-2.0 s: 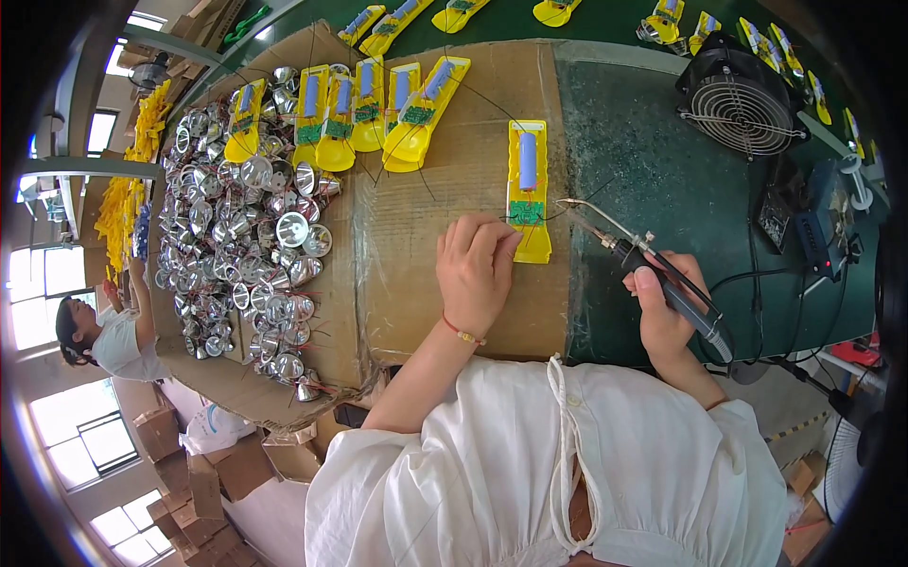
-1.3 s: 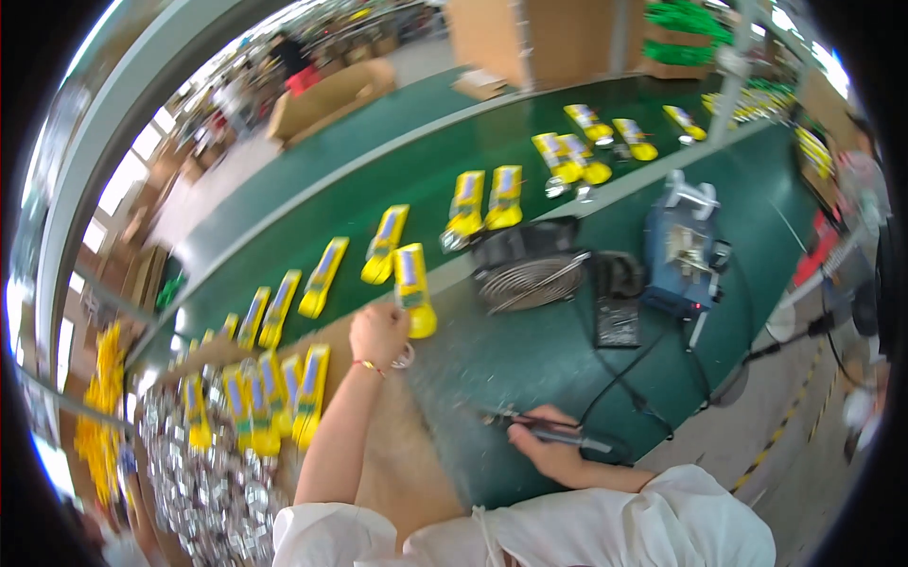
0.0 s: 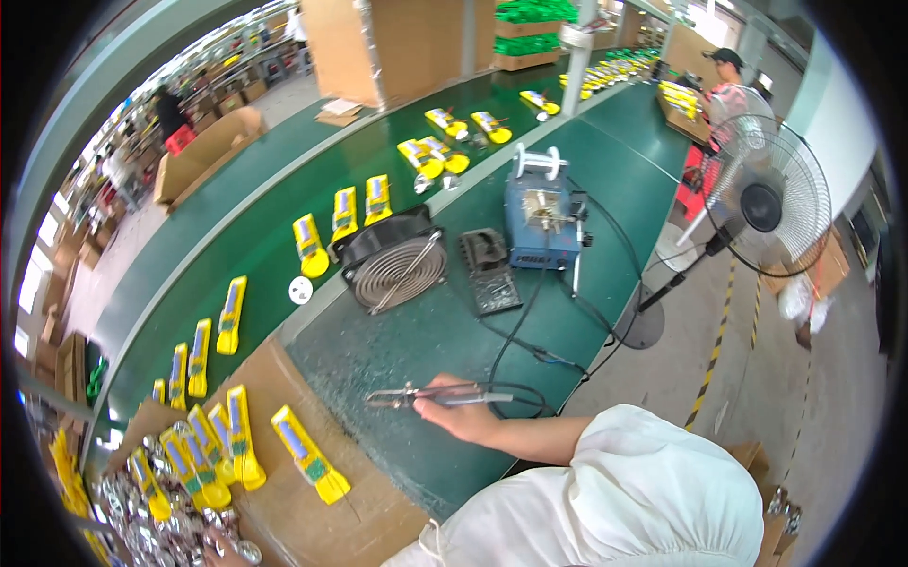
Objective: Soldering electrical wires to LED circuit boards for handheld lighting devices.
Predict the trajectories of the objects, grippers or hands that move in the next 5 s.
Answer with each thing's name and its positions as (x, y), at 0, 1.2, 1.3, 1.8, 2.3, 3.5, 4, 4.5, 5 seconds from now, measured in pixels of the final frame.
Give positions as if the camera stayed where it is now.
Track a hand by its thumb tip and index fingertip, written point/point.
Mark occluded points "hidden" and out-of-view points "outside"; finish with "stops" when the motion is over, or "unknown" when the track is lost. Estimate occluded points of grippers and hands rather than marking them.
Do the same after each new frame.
soldering iron with solder feed tube: (443, 395) (458, 384) (457, 388) (404, 451) (412, 444) (406, 444) (401, 442) (398, 435) (346, 443)
silver LED reflector cup with wires: hidden hidden (298, 524) (306, 549) stops
left hand: (212, 540)/(204, 558) (298, 503)/(293, 504) (301, 502)/(300, 501) (333, 483)/(330, 487) (332, 480)/(331, 485) (335, 485)/(334, 486) (337, 483)/(336, 485) (336, 483)/(335, 486) (319, 479)/(317, 476)
right hand: (413, 407)/(419, 404) (436, 385)/(437, 381) (436, 391)/(438, 386) (382, 464)/(384, 450) (388, 451)/(390, 439) (384, 452)/(387, 442) (376, 450)/(378, 442) (380, 449)/(378, 433) (357, 463)/(327, 434)

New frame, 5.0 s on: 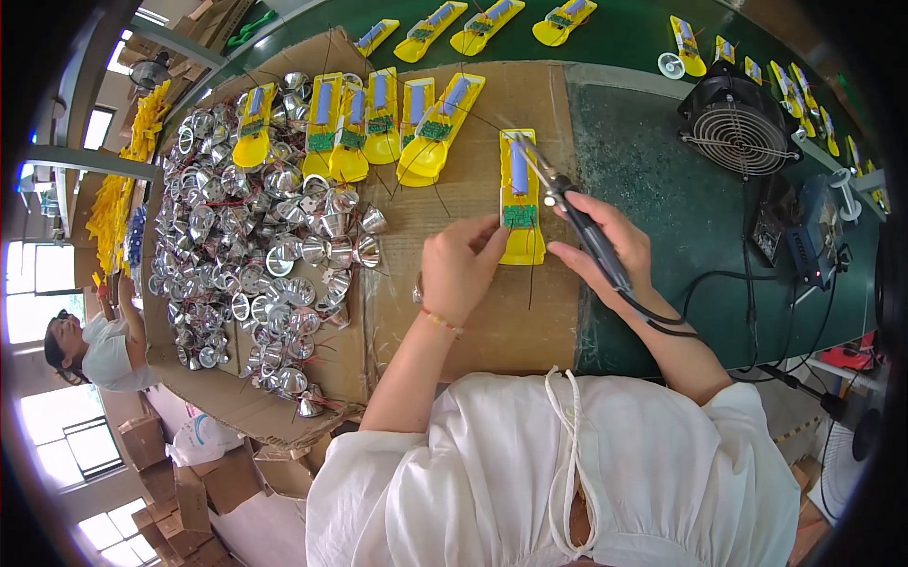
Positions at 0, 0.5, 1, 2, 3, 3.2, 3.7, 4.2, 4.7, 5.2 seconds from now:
soldering iron with solder feed tube: (579, 220) (563, 244) (553, 242) (676, 287) (695, 275) (670, 291) (627, 286) (637, 285) stops
yellow lamp housing with battery and board: (521, 197) (551, 212) (546, 214) (670, 55) stops
yellow lamp housing with battery and board: (563, 21) (563, 21) (563, 21) (596, 18) (525, 203) stops
silver LED reflector cup with wires: (420, 292) (433, 289) (432, 291) (637, 60) stops
silver LED reflector cup with wires: hidden hidden hidden hidden (426, 287) (472, 306) (487, 296) (501, 287) (503, 290) hidden
left hand: (498, 227)/(495, 223) (524, 241)/(524, 233) (518, 247)/(521, 237) (608, 32)/(599, 2) (448, 311)/(452, 298) (474, 270)/(472, 267) (508, 250)/(504, 249) (510, 250)/(504, 250) (508, 250)/(502, 249) (492, 236)/(486, 234)
right hand: (562, 246)/(573, 195) (558, 237)/(556, 209) (547, 241)/(546, 211) (655, 277)/(664, 265) (680, 265)/(682, 257) (646, 288)/(655, 269) (601, 281)/(609, 267) (611, 275)/(617, 262) stops

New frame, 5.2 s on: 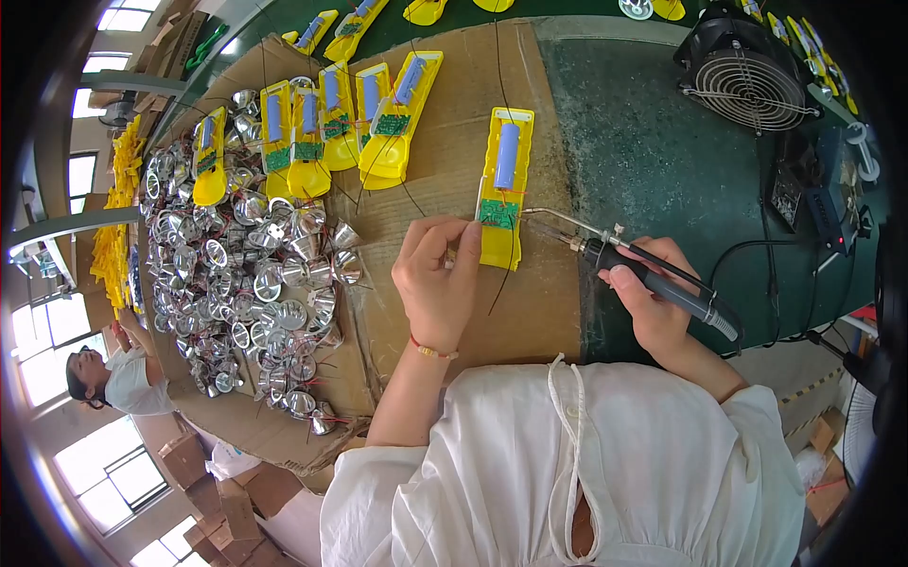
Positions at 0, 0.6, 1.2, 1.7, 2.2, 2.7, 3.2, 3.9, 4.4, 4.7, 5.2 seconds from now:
soldering iron with solder feed tube: (648, 278) (626, 270) (626, 261) (671, 260) (679, 248) (686, 250) (715, 234) (723, 240) (718, 237) (718, 239) (716, 245)
yellow lamp housing with battery and board: (504, 189) (504, 189) (504, 189) (490, 194) (613, 1) outside stops
yellow lamp housing with battery and board: hidden hidden hidden outside outside outside (511, 208) stops
silver LED reflector cup with wires: hidden hidden hidden (474, 291) (612, 52) (622, 7) stops
silver LED reflector cup with wires: hidden hidden hidden hidden hidden hidden (342, 236) (352, 231) (404, 235) (418, 286) (431, 278)
left hand: (477, 229)/(470, 227) (483, 230)/(476, 232) (482, 224)/(476, 232) (435, 235)/(435, 241) (550, 22)/(540, 24) (544, 1)/outside (516, 242)/(488, 189) (367, 240)/(343, 231) (416, 249)/(382, 222) (427, 279)/(393, 255) (433, 233)/(422, 237)
right hand: (617, 269)/(623, 251) (588, 259)/(597, 244) (589, 254)/(599, 239) (652, 254)/(655, 240) (663, 230)/(664, 221) (664, 234)/(670, 225) (701, 226)/(701, 214) stops

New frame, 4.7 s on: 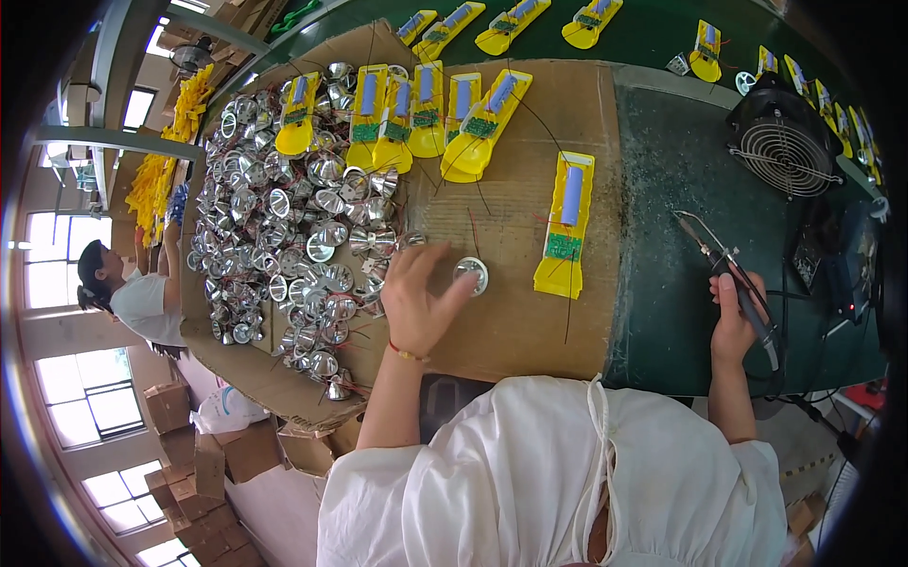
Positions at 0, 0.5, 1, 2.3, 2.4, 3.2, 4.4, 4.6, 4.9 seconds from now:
soldering iron with solder feed tube: (739, 286) (736, 291) (671, 331) (682, 321) (682, 322) (681, 326) (706, 303) (705, 305) (715, 297)
yellow lamp housing with battery and board: hidden hidden hidden hidden hidden hidden (638, 29) (634, 35) (598, 159)
silver LED reflector cup with wires: (470, 276) (481, 274) hidden hidden hidden hidden (689, 64) stops
left hand: (479, 271)/(453, 244) (492, 232)/(480, 235) (538, 264)/(533, 266) (544, 275)/(541, 259) (545, 273)/(542, 260) (550, 263)/(543, 263) (624, 17)/(607, 15) (608, 41)/(600, 43) (571, 195)/(568, 198)
right hand: (727, 274)/(729, 262) (724, 275)/(728, 264) (642, 320)/(655, 305) (651, 301)/(657, 292) (649, 303)/(656, 294) (651, 307)/(661, 295) (688, 288)/(695, 282) (685, 291)/(693, 285) (697, 284)/(704, 278)

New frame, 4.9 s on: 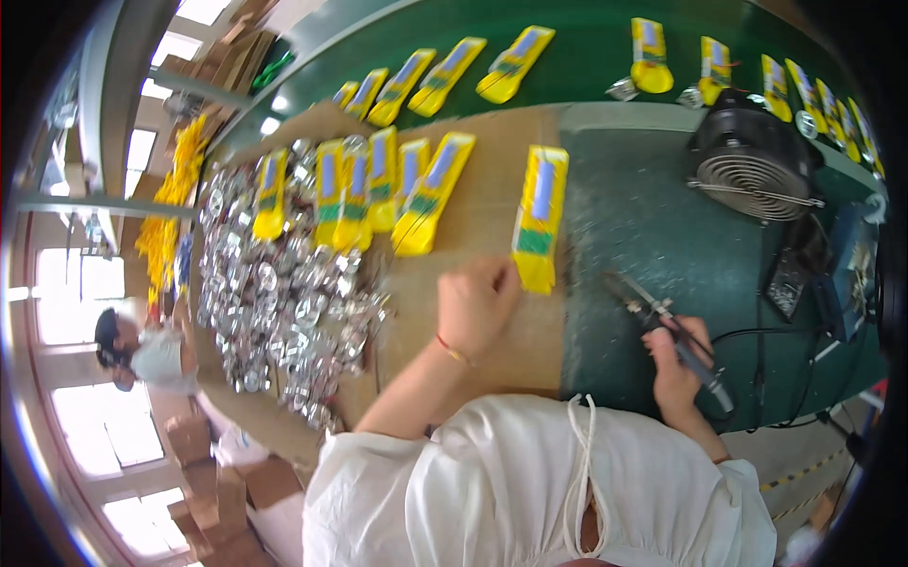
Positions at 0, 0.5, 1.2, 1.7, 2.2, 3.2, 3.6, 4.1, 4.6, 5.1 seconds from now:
soldering iron with solder feed tube: (677, 340) (683, 336) (701, 320) (705, 327) (642, 372) (629, 378) (631, 374) (623, 367) (615, 364) (645, 360)
yellow lamp housing with battery and board: (539, 220) (524, 278) stops
left hand: (514, 259)/(512, 262) (394, 292)/(371, 297) (444, 287)/(433, 290) (468, 308)/(465, 300) (493, 320)/(489, 317) (517, 317)/(511, 314) (518, 318)/(509, 315) (509, 310)/(505, 312) stops
right hand: (656, 330)/(665, 321) (670, 324)/(673, 312) (687, 309)/(684, 300) (689, 316)/(688, 304) (619, 363)/(632, 350) (592, 358)/(605, 346) (602, 355)/(615, 343) (593, 351)/(604, 340) (588, 348)/(600, 340) (620, 346)/(631, 333)

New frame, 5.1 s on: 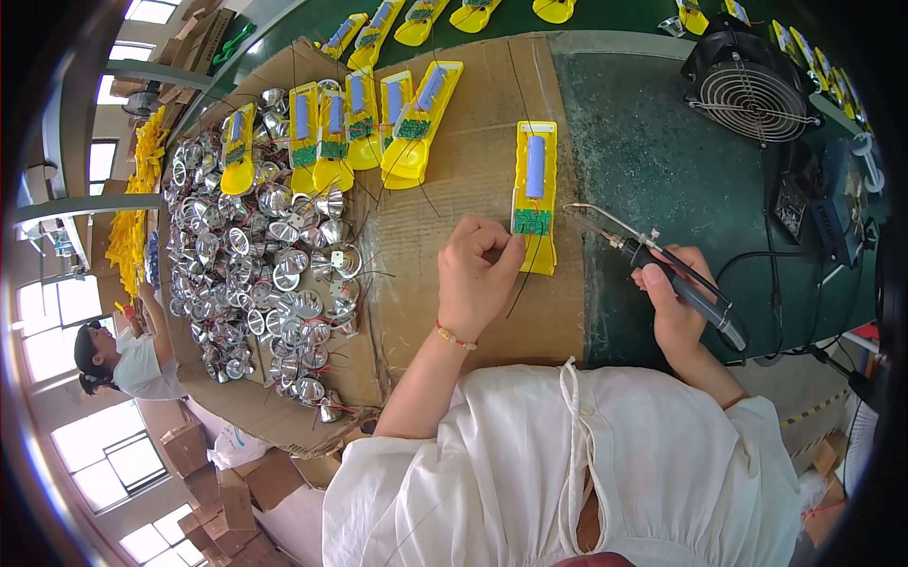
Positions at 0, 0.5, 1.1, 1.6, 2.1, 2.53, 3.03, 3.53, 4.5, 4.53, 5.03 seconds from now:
soldering iron with solder feed tube: (672, 279) (701, 273) (687, 274) (706, 254) (715, 264) (696, 280) (643, 287) (649, 281) (650, 291) (650, 291) (661, 293)
yellow lamp housing with battery and board: (533, 197) (540, 194) (661, 6) stops
yellow lamp housing with battery and board: hidden outside outside (518, 209) stops
silver LED reflector cup with wires: hidden (517, 295) (623, 18) stops
silver LED reflector cup with wires: hidden hidden hidden (345, 260) (385, 272) (427, 284) hidden hidden hidden hidden hidden
left hand: (517, 237)/(512, 242) (503, 239)/(500, 241) (584, 19)/(557, 12) (537, 263)/(490, 232) (369, 259)/(367, 257) (426, 252)/(423, 253) (511, 257)/(504, 265) (511, 257)/(507, 265) (523, 250)/(515, 254) stops
right hand: (646, 266)/(654, 253) (681, 257)/(689, 249) (662, 259)/(673, 253) (692, 239)/(692, 229) (698, 249)/(697, 236) (675, 273)/(679, 257) (611, 279)/(621, 266) (614, 265)/(618, 254) (615, 276)/(623, 266) (615, 277)/(623, 267) (630, 280)/(635, 268)

